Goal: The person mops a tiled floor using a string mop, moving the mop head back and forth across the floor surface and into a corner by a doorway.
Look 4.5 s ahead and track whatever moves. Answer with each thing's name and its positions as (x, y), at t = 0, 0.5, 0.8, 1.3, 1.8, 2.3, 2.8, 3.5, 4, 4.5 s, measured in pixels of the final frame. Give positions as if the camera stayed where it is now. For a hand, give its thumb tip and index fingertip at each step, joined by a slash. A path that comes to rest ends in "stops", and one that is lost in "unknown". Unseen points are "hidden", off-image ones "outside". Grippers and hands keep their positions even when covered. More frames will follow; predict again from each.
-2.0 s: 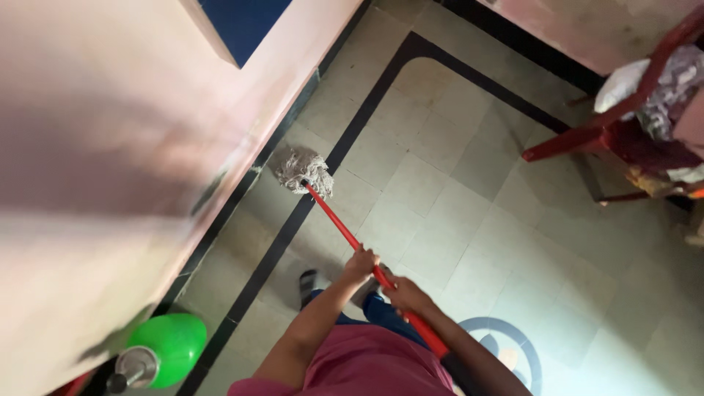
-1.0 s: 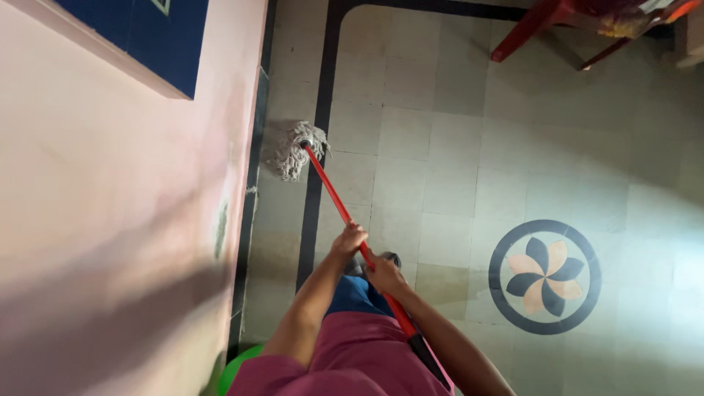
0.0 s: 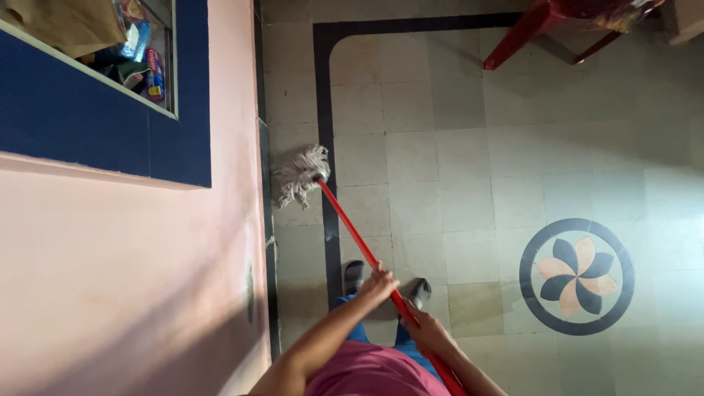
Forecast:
string mop with red handle: (356, 236) (344, 209) (360, 214) (340, 199) (364, 200) (377, 211) (370, 203) (362, 179) (369, 171) (370, 164)
left hand: (386, 288)/(393, 286) (365, 236)/(369, 237) (389, 245)/(389, 245) (359, 227)/(361, 225) (385, 224)/(372, 207) (393, 251)/(396, 240) (373, 223)/(382, 206) (364, 200)/(366, 202) (375, 218)/(371, 208) (384, 215)/(362, 201)
right hand: (403, 319)/(404, 296) (372, 264)/(374, 245) (394, 273)/(396, 252) (357, 255)/(358, 239) (380, 258)/(381, 243) (394, 269)/(399, 254) (373, 241)/(384, 226) (366, 222)/(365, 218) (364, 207)/(368, 199) (366, 192)/(372, 180)

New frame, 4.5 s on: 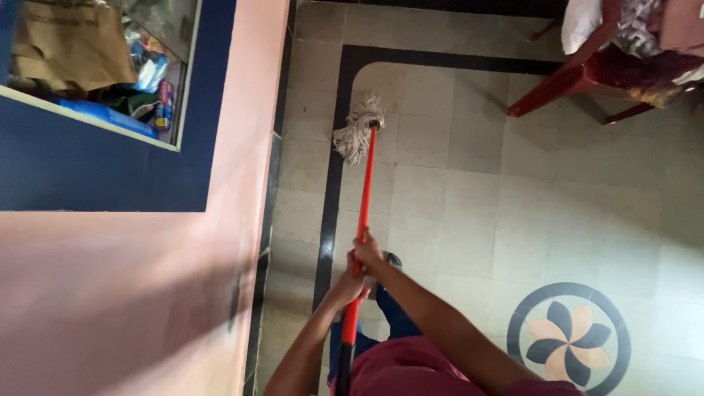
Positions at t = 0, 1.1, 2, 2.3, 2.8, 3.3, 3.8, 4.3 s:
string mop with red handle: (364, 211) (382, 212) (399, 208) (388, 226) (402, 201) (400, 205) (392, 222) (402, 206)
left hand: (365, 269)/(349, 248) (372, 264)/(364, 243) (397, 258)/(389, 239) (377, 281)/(370, 255) (397, 251)/(392, 235) (394, 260)/(383, 233) (371, 272)/(367, 244) (382, 256)/(380, 235)
right hand: (355, 238)/(364, 224) (367, 226)/(373, 224) (389, 221)/(392, 221) (372, 241)/(371, 243) (388, 213)/(391, 213) (386, 218)/(388, 219) (372, 234)/(377, 233) (385, 214)/(390, 217)

